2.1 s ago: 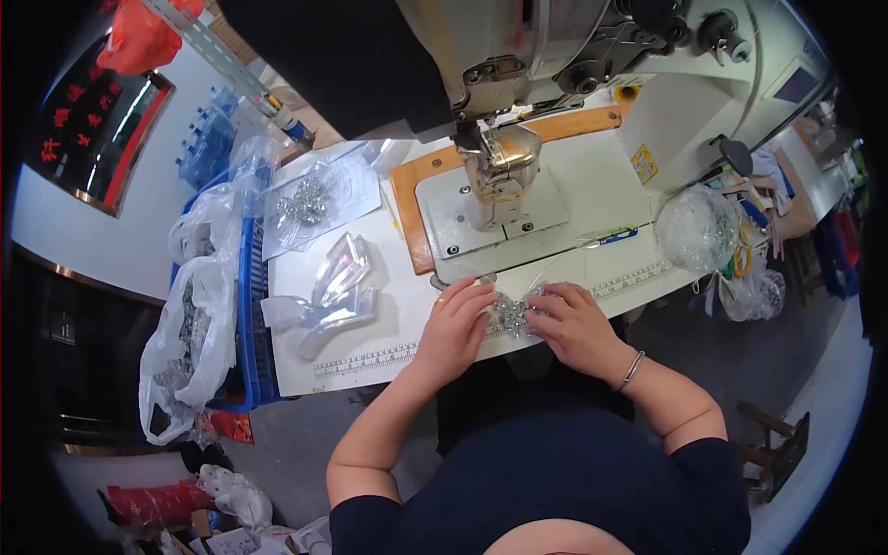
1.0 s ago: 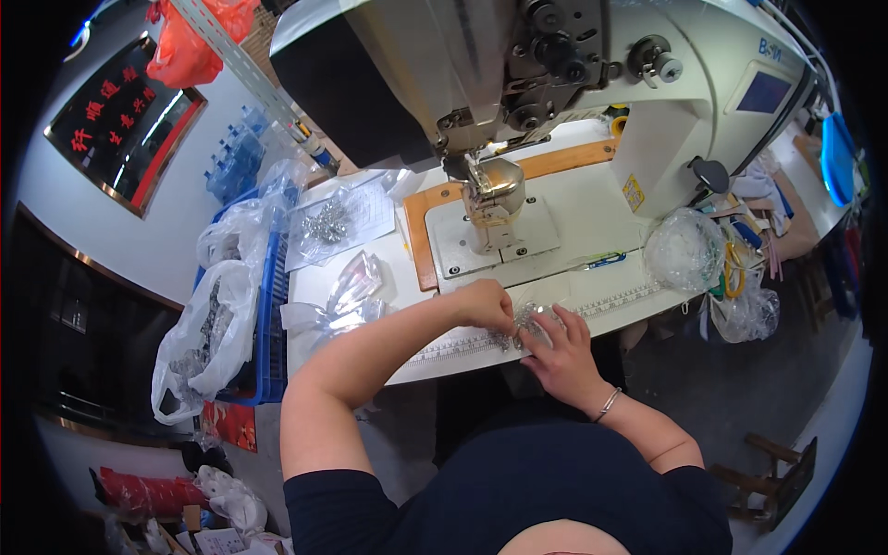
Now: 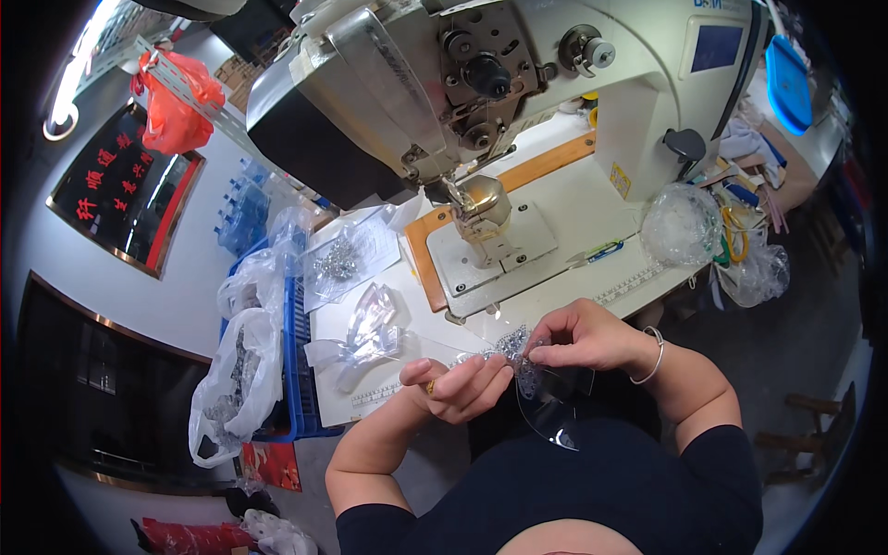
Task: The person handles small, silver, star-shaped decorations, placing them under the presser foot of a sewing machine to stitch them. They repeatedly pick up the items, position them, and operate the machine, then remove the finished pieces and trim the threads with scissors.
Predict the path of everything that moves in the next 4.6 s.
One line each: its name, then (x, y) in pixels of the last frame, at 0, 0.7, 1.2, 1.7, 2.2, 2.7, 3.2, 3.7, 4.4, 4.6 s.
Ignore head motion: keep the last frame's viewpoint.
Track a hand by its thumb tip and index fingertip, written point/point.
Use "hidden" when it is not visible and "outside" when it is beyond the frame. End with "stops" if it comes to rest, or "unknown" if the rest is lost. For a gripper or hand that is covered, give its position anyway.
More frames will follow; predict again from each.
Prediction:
silver rhinestone decoration on clear plastic strip: (515, 351) (496, 334) (494, 333) (488, 319) (481, 327) (482, 323) (485, 321) (485, 322) (468, 320) (473, 318)
left hand: (489, 378)/(500, 370) (479, 352)/(504, 317) (498, 336)/(502, 319) (489, 324)/(484, 318) (477, 331)/(476, 323) (479, 331)/(475, 324) (480, 328)/(474, 321) (479, 329)/(469, 325) (465, 322)/(450, 302) (469, 329)/(454, 298)
right hand: (536, 359)/(532, 357) (526, 330)/(519, 328) (517, 323)/(518, 321) (513, 348)/(500, 310) (517, 325)/(512, 306) (515, 310)/(513, 296) (512, 302)/(509, 295) (507, 298)/(504, 283) (499, 308)/(497, 302) (501, 298)/(500, 291)

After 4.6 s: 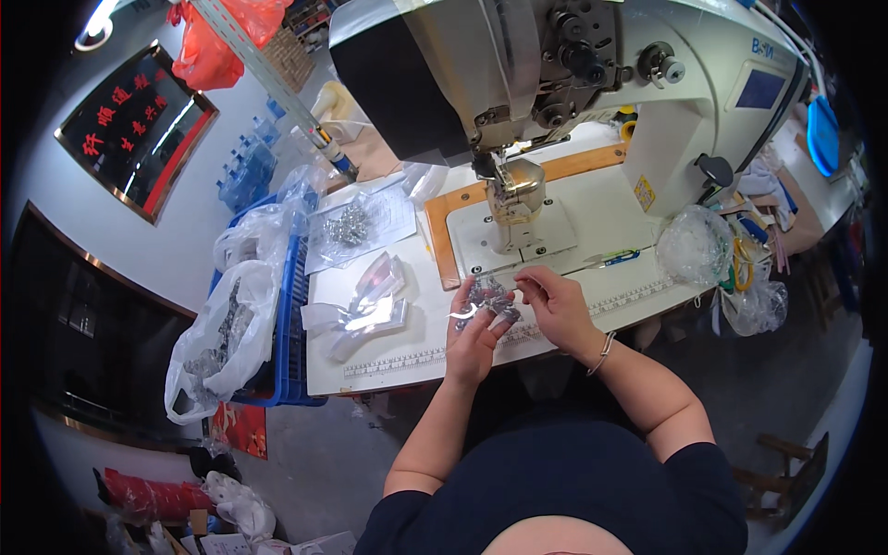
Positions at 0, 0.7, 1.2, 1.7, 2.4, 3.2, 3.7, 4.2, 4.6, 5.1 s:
silver rhinestone decoration on clear plastic strip: (490, 300) (489, 309) (487, 314) (487, 313) (485, 312) (472, 310) (469, 309) (485, 312) stops
left hand: (484, 311)/(471, 278) (499, 322)/(476, 287) (498, 325)/(474, 291) (494, 325)/(473, 291) (485, 311)/(471, 291) (473, 310)/(458, 294) (470, 306)/(458, 290) (488, 314)/(474, 293) (485, 313)/(479, 295) (455, 353)/(493, 303)
right hand: (522, 283)/(522, 278) (515, 303)/(521, 294) (518, 304)/(524, 295) (517, 306)/(523, 298) (518, 311)/(527, 277) (506, 314)/(517, 313) (506, 318)/(516, 318) (514, 322)/(513, 291) (514, 322)/(508, 310) (531, 327)/(517, 321)

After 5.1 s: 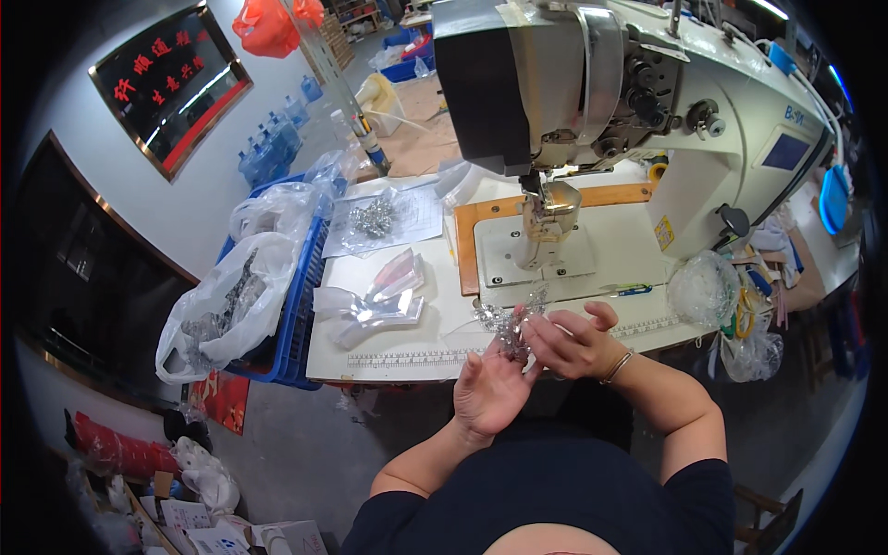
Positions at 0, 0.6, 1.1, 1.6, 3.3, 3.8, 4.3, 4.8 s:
silver rhinestone decoration on clear plastic strip: (509, 326) (497, 329) (511, 326) (514, 322) (519, 335) (520, 341) (525, 340) (527, 337)
left hand: (475, 353)/(515, 313) (490, 339)/(483, 314) (509, 335)/(500, 311) (508, 336)/(505, 312) (495, 336)/(514, 312) (492, 335)/(508, 313) (498, 335)/(515, 313) unknown
right hand: (548, 341)/(536, 332) (543, 362)/(579, 307) (533, 327)/(537, 319) (548, 321)/(571, 284) (531, 325)/(536, 321) (537, 344)/(540, 336) (542, 336)/(544, 330) (540, 333)/(544, 325)

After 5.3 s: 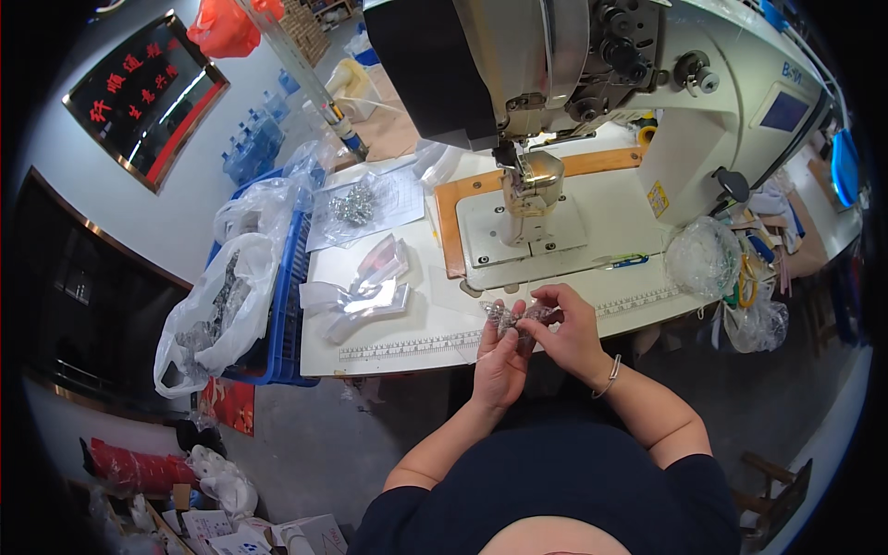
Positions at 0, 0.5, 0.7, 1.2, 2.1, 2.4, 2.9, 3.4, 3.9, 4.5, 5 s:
silver rhinestone decoration on clear plastic strip: (516, 318) (516, 319) (514, 319) (515, 318) (517, 319) (521, 317) (513, 359) (513, 346) (514, 357) (511, 333) (497, 310)
left hand: (509, 333)/(501, 301) (515, 333)/(502, 301) (513, 332)/(503, 301) (510, 329)/(505, 299) (505, 327)/(508, 299) (496, 322)/(514, 298) (484, 350)/(507, 346) (491, 339)/(507, 336) (491, 346)/(507, 344) (500, 345)/(501, 323) (496, 319)/(486, 304)
right hand: (525, 322)/(537, 295) (528, 324)/(534, 291) (527, 324)/(535, 292) (536, 320)/(553, 286) (540, 319)/(547, 311) (540, 320)/(548, 306) (547, 365)/(539, 374) (543, 353)/(541, 351) (543, 359)/(540, 361) (532, 334)/(539, 327) (531, 319)/(534, 300)

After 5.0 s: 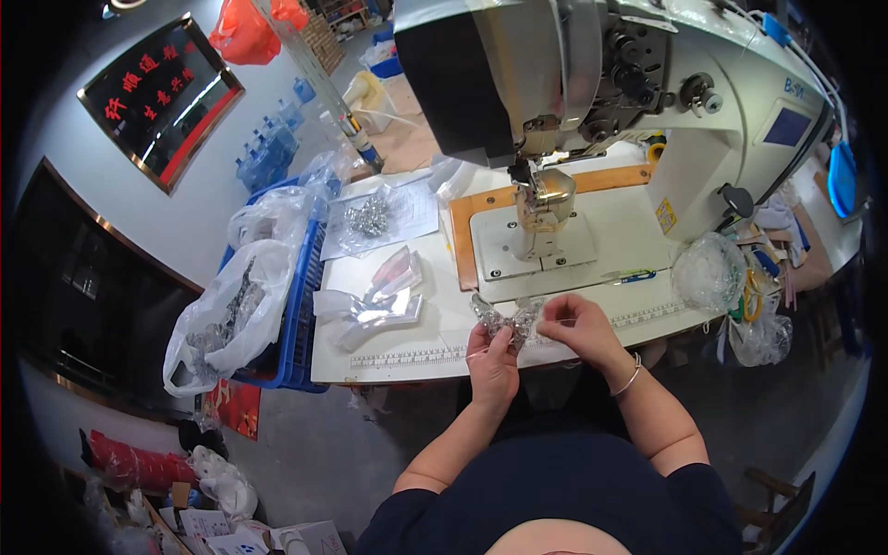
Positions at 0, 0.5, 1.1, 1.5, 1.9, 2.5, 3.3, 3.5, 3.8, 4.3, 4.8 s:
silver rhinestone decoration on clear plastic strip: (506, 322) (510, 321) (510, 316) (522, 329) (521, 331) (527, 328) (513, 291) (514, 305) (522, 309) (535, 315) (532, 321)
left hand: (506, 331)/(495, 316) (508, 331)/(497, 315) (511, 327)/(498, 305) (529, 337)/(518, 312) (528, 336)/(519, 312) (520, 337)/(512, 314) (509, 305)/(491, 286) (511, 312)/(493, 293) (520, 320)/(499, 301) (470, 330)/(513, 307) (481, 333)/(506, 306)
right hand: (539, 331)/(543, 313) (546, 318)/(539, 305) (569, 290)/(575, 275) (529, 317)/(525, 293) (522, 328)/(527, 314) (539, 291)/(540, 280) (537, 314)/(533, 297) (559, 314)/(539, 303) (537, 319)/(539, 313) (551, 316)/(551, 313) (548, 322)/(552, 318)

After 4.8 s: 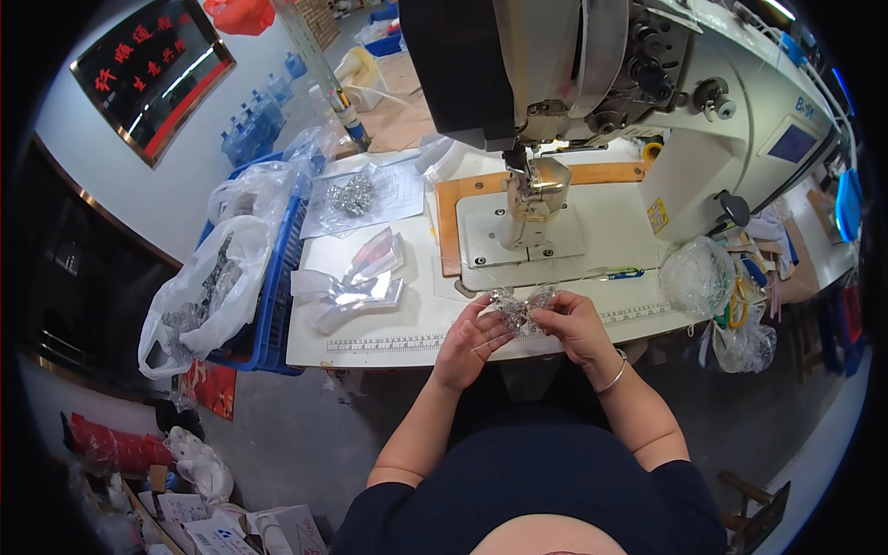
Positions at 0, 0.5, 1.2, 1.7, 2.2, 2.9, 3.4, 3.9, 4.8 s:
silver rhinestone decoration on clear plastic strip: (518, 312) (508, 310) (508, 308) (502, 306) (502, 304) (501, 307) (498, 340) (494, 352) (508, 316)
left hand: (464, 322)/(491, 295) (485, 306)/(484, 290) (465, 305)/(482, 287) (487, 343)/(472, 291) (499, 315)/(491, 293) (499, 319)/(489, 296) (490, 352)/(483, 356) (485, 369)/(478, 375) (444, 329)/(496, 304)
right hand: (534, 315)/(538, 311) (523, 315)/(531, 312) (524, 306)/(530, 306) (521, 312)/(526, 305) (515, 314)/(515, 302) (514, 316)/(512, 301) (525, 352)/(518, 347) (521, 367)/(516, 367) (527, 323)/(524, 310)

